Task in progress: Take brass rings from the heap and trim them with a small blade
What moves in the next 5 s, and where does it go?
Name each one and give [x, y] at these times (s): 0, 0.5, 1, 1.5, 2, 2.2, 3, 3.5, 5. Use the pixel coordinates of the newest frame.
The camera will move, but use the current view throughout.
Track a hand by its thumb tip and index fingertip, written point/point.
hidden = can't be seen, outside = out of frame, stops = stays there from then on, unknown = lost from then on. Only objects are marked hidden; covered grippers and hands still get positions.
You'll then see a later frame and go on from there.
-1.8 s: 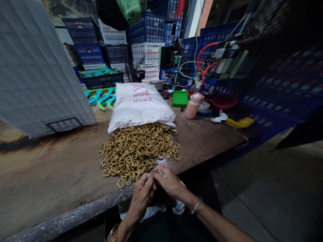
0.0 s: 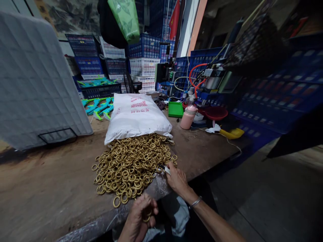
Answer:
small blade with white handle: [166, 169] [165, 175] [158, 182] [158, 184] [154, 195] [153, 194] [161, 167] [164, 175] [154, 199]
brass ring: hidden hidden [151, 186] [150, 190] [146, 194] [147, 193] [143, 214] hidden hidden
brass ring: hidden hidden hidden hidden hidden hidden hidden [158, 176] [149, 201]
right hand: [168, 172]/[167, 168] [167, 179]/[162, 174] [152, 181]/[152, 186] [151, 185]/[153, 192] [158, 199]/[153, 199] [159, 199]/[153, 196] [162, 169]/[161, 165] [159, 175]/[160, 180] [160, 204]/[155, 203]

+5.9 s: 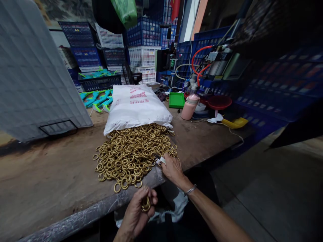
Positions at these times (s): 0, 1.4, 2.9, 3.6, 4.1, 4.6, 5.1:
small blade with white handle: [162, 160] [159, 173] [177, 159] [159, 174] [158, 177] [157, 180] [156, 186]
brass ring: hidden [151, 184] [151, 195] hidden hidden hidden hidden
left hand: [149, 187]/[150, 194] [151, 184]/[152, 191] [151, 186]/[154, 187] [149, 184]/[149, 182] [150, 188]/[152, 190] [151, 187]/[152, 194] [149, 187]/[149, 192]
right hand: [165, 162]/[163, 160] [153, 178]/[153, 183] [176, 160]/[178, 158] [153, 182]/[154, 183] [152, 180]/[154, 191] [152, 181]/[154, 189] [156, 188]/[155, 192]

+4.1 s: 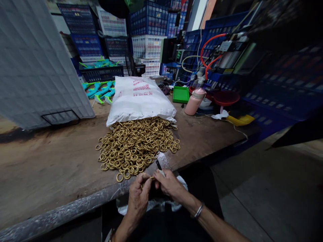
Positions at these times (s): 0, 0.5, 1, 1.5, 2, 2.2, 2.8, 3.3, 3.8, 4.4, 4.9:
small blade with white handle: [160, 169] [160, 172] [158, 177] [155, 180] [154, 162] [150, 161] [163, 156] [168, 152] [165, 155] [163, 152] [162, 151]
brass ring: [152, 178] [152, 178] [151, 177] [149, 179] [147, 186] [144, 190] hidden hidden hidden hidden hidden
brass ring: hidden hidden hidden hidden hidden hidden hidden [156, 158] [149, 158] hidden hidden
left hand: [152, 179]/[154, 181] [153, 178]/[154, 185] [152, 178]/[150, 182] [151, 179]/[151, 185] [147, 179]/[151, 186] [145, 179]/[149, 181] [150, 167]/[150, 169] [155, 158]/[154, 158] [154, 158]/[154, 163] [152, 156]/[153, 156] [150, 157]/[151, 159]
right hand: [154, 171]/[156, 182] [154, 173]/[156, 181] [157, 179]/[156, 183] [161, 184]/[155, 181] [156, 165]/[152, 161] [152, 163]/[149, 158] [159, 155]/[159, 159] [159, 154]/[160, 158] [160, 154]/[158, 156] [155, 152]/[157, 157] [155, 152]/[156, 157]

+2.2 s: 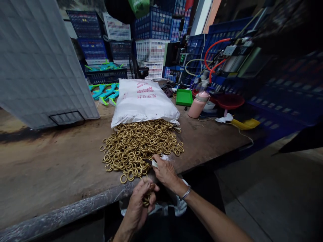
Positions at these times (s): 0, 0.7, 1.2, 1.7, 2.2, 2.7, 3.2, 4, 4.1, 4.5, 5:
small blade with white handle: [154, 163] [167, 159] [172, 155] [169, 158] [167, 155] [166, 154] [163, 156] [166, 156] [166, 156] [166, 157] [170, 154]
brass ring: hidden hidden [160, 161] [153, 160] hidden hidden hidden hidden hidden hidden hidden
left hand: [150, 181]/[153, 184] [154, 170]/[154, 171] [159, 161]/[158, 161] [158, 160]/[158, 165] [156, 158]/[157, 158] [154, 159]/[155, 161] [155, 161]/[158, 162] [155, 161]/[156, 162] [154, 160]/[156, 162] [160, 162]/[159, 168] [159, 162]/[158, 168]
right hand: [156, 166]/[152, 160] [162, 157]/[163, 162] [163, 157]/[163, 161] [164, 156]/[162, 158] [159, 154]/[161, 160] [159, 154]/[160, 160] [157, 156]/[160, 162] [159, 157]/[158, 161] [159, 157]/[158, 162] [158, 158]/[160, 162] [164, 154]/[164, 159]

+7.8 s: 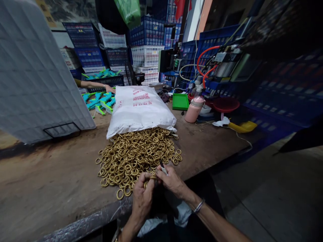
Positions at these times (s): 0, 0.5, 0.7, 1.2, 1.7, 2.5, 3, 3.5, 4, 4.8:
small blade with white handle: [163, 168] [164, 168] [163, 170] [163, 171] [157, 178] [155, 178] [154, 180] [163, 169] [160, 173] [161, 170]
brass ring: [153, 177] [154, 178] [153, 179] [153, 180] [150, 181] [148, 182] [148, 184] [144, 184] hidden hidden
brass ring: hidden hidden hidden hidden hidden hidden hidden [154, 176] [149, 182] [148, 181]
left hand: [155, 178]/[156, 180] [156, 177]/[156, 177] [155, 177]/[155, 179] [154, 178]/[153, 181] [152, 181]/[151, 181] [147, 184]/[149, 179] [146, 185]/[148, 180] [145, 180]/[148, 183] [148, 181]/[149, 180] [145, 181]/[144, 181]
right hand: [156, 170]/[158, 176] [156, 169]/[159, 176] [155, 170]/[158, 176] [155, 171]/[156, 177] [163, 183]/[157, 182] [163, 181]/[157, 178] [162, 184]/[155, 182] [158, 169]/[159, 176] [151, 173]/[153, 182] [152, 174]/[152, 178]

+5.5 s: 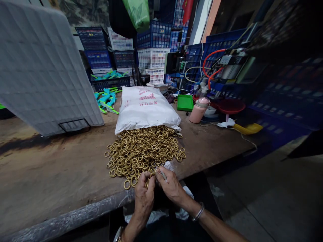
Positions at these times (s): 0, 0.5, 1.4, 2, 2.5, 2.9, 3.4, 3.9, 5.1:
small blade with white handle: [163, 174] [159, 176] [166, 176] [160, 174] [151, 168] [164, 161] [167, 169] [166, 174] [161, 177]
brass ring: [153, 175] [152, 177] [157, 187] hidden hidden hidden hidden hidden hidden
brass ring: hidden hidden hidden hidden hidden [156, 169] [157, 176] [158, 182] [162, 190]
left hand: [153, 177]/[155, 177] [154, 181]/[156, 182] [157, 188]/[154, 189] [157, 195]/[158, 199] unknown
right hand: [157, 172]/[158, 179] [155, 177]/[155, 181] [159, 185]/[157, 187] [155, 175]/[152, 172] [154, 171]/[150, 170] [157, 163]/[160, 168] [159, 171]/[162, 176] [159, 176]/[160, 180] [167, 182]/[163, 176]

